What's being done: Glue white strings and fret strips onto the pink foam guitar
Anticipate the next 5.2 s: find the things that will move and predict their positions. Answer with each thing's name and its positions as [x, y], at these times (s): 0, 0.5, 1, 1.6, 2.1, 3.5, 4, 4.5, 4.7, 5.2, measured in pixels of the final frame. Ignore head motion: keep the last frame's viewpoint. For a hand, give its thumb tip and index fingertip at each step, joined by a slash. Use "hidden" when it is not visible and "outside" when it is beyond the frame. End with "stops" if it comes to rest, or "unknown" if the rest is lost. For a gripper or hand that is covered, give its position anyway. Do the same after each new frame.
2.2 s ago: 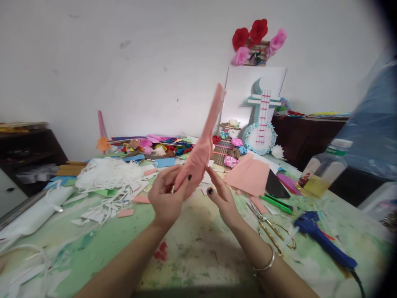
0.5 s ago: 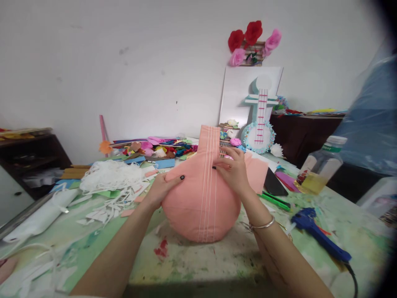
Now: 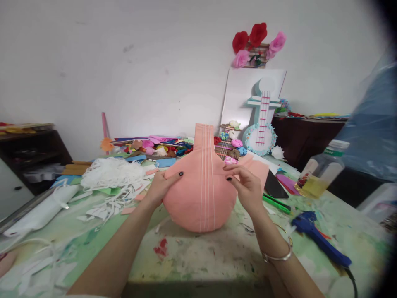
pink foam guitar with white strings: [201, 185] [203, 185] [202, 185] [200, 181] [199, 180] [243, 223] [230, 229] [219, 233] stops
left hand: [184, 173]/[182, 175] [185, 174]/[182, 176] [185, 174]/[183, 176] [183, 173]/[181, 175] [181, 171]/[179, 173] [209, 192]/[213, 197] [183, 169]/[181, 170] [191, 171]/[186, 170] [192, 172]/[186, 171] [194, 169]/[190, 170]
right hand: [229, 174]/[228, 179] [231, 172]/[231, 170] [220, 160]/[214, 162] [228, 168]/[221, 169] [249, 169]/[247, 179] unknown

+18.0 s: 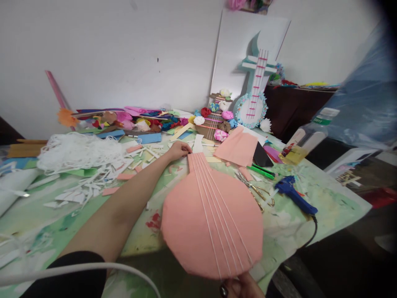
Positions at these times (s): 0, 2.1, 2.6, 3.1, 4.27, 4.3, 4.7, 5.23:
pink foam guitar with white strings: [211, 217] [209, 217] [212, 210] [219, 198] [223, 182] [223, 182] [219, 186] [222, 180]
left hand: [187, 153]/[191, 153] [186, 152]/[191, 152] [192, 137]/[188, 134] [190, 88]/[192, 82] outside outside outside [218, 1]/[209, 16]

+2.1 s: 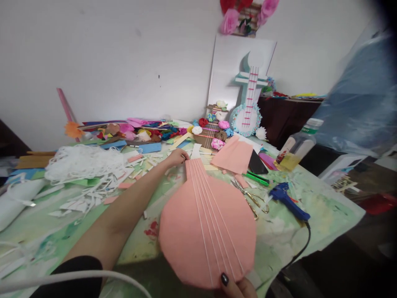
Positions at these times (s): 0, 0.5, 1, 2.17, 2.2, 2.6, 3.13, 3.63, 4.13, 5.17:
pink foam guitar with white strings: [207, 225] [208, 218] [211, 205] [210, 190] [210, 189] [207, 193] [211, 188] [191, 120] [182, 177] [184, 184]
blue hot glue gun: [287, 199] [287, 199] [287, 199] [287, 199] [287, 199] [287, 199] [287, 199] [287, 199] [284, 196] [331, 205]
left hand: [184, 160]/[189, 160] [189, 147]/[186, 144] [185, 108]/[186, 102] [167, 22]/[177, 36] [170, 23]/[179, 37] [190, 47]/[188, 53] [197, 61]/[194, 64] [190, 62]/[179, 54] [194, 192]/[199, 192] [189, 215]/[203, 211]

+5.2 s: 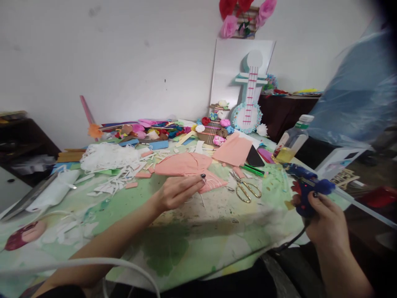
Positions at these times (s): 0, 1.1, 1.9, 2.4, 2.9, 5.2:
blue hot glue gun: [308, 187] hidden [248, 215] [247, 216] [247, 217] [274, 223]
left hand: [191, 192]/[201, 185] [193, 191]/[203, 182] [192, 189]/[199, 184] [192, 193]/[201, 186] [190, 192]/[199, 186] [201, 192]/[204, 190]

